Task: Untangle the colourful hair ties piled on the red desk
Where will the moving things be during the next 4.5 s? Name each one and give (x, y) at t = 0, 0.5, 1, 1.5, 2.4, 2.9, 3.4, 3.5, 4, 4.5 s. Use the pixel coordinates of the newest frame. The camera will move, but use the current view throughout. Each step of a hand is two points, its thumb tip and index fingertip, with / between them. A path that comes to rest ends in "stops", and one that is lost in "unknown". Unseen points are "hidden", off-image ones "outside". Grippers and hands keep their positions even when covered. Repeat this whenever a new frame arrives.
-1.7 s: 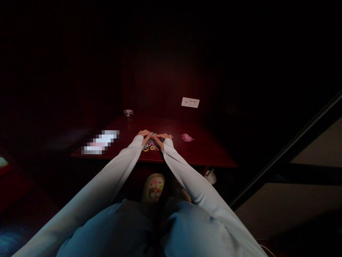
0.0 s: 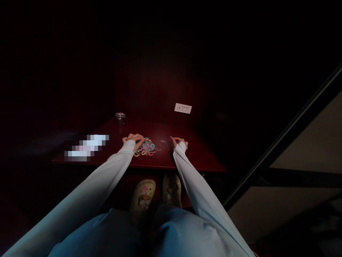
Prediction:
left hand: (144, 140)/(145, 143) (139, 138)/(141, 141) (133, 135)/(137, 138) (142, 142)/(144, 142) (145, 146)/(144, 147) (144, 142)/(142, 145) stops
right hand: (171, 138)/(170, 140) (169, 137)/(168, 141) (157, 144)/(157, 150) (151, 144)/(151, 145) (147, 147)/(147, 145) (148, 146)/(148, 144) (145, 143)/(146, 145) stops

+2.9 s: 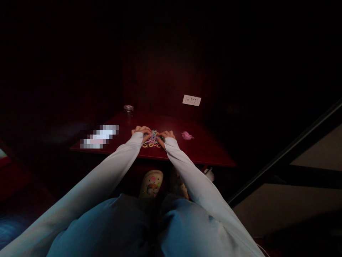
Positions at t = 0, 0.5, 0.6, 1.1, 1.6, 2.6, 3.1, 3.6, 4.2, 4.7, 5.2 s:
purple hair tie: hidden hidden hidden hidden hidden hidden hidden (155, 134) (155, 134) (173, 131) (174, 133)
right hand: (157, 138)/(156, 136) (153, 134)/(154, 137) (153, 134)/(153, 137) (152, 136)/(153, 138) (154, 135)/(155, 137) (153, 136)/(154, 139) (153, 136)/(154, 133) (153, 135)/(153, 135) (155, 133)/(154, 135) (174, 130)/(174, 132) (175, 132)/(174, 132)

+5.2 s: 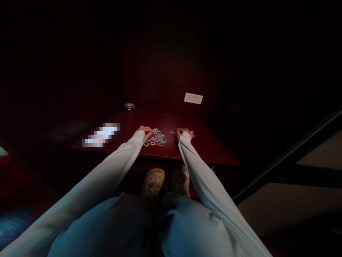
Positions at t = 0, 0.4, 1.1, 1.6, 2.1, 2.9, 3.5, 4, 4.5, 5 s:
purple hair tie: hidden hidden (162, 131) (178, 129) (177, 129) (175, 133) hidden hidden hidden hidden
left hand: (154, 129)/(155, 136) (154, 130)/(154, 135) (154, 131)/(153, 137) (154, 131)/(153, 137) (153, 131)/(153, 136) (154, 131)/(154, 137) (153, 130)/(153, 137) (152, 129)/(151, 137) (150, 127)/(150, 136) (147, 127)/(148, 133)
right hand: (177, 130)/(175, 131) (164, 132)/(161, 130) (164, 131)/(161, 131) (180, 125)/(176, 132) (180, 125)/(175, 133) (185, 126)/(181, 133) (164, 129)/(162, 129) (174, 128)/(171, 133) (175, 128)/(173, 135) (176, 128)/(174, 134)

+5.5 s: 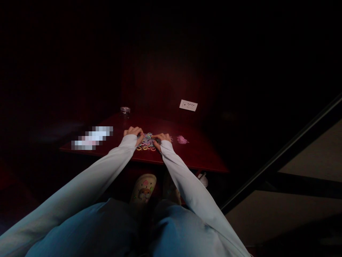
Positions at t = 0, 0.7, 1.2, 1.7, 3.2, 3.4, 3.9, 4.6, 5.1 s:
left hand: (143, 135)/(143, 136) (147, 138)/(148, 138) (150, 139)/(150, 140) stops

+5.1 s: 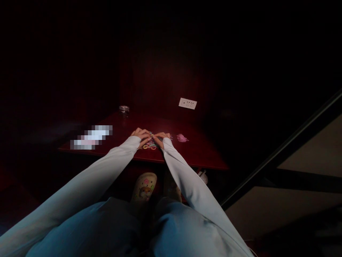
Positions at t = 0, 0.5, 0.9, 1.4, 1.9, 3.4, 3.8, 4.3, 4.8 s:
purple hair tie: (152, 135) (166, 132) (170, 136) hidden hidden hidden hidden hidden hidden
left hand: (151, 139)/(151, 139) (150, 138)/(149, 140) (151, 138)/(149, 140) (151, 138)/(151, 139) (150, 137)/(150, 137) (140, 129)/(143, 132) (142, 132)/(144, 134) (152, 145)/(152, 142) (149, 143)/(149, 143)
right hand: (152, 135)/(151, 137) (167, 130)/(166, 133) (172, 131)/(172, 136) (154, 136)/(153, 138) (156, 134)/(156, 136) (154, 138)/(154, 137) (157, 135)/(155, 136) (158, 136)/(158, 139) (156, 142)/(156, 142)

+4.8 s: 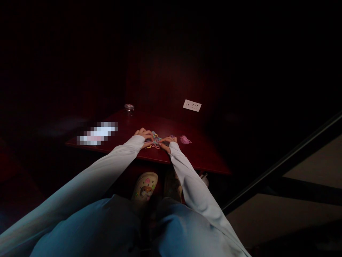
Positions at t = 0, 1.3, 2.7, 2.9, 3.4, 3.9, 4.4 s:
purple hair tie: hidden hidden (154, 138) (156, 136) (164, 134) (173, 137) hidden
right hand: (159, 142)/(159, 142) (157, 141)/(158, 140) (154, 139)/(154, 139) (156, 137)/(155, 138) (167, 133)/(166, 135) (174, 133)/(174, 134) (156, 143)/(154, 140)

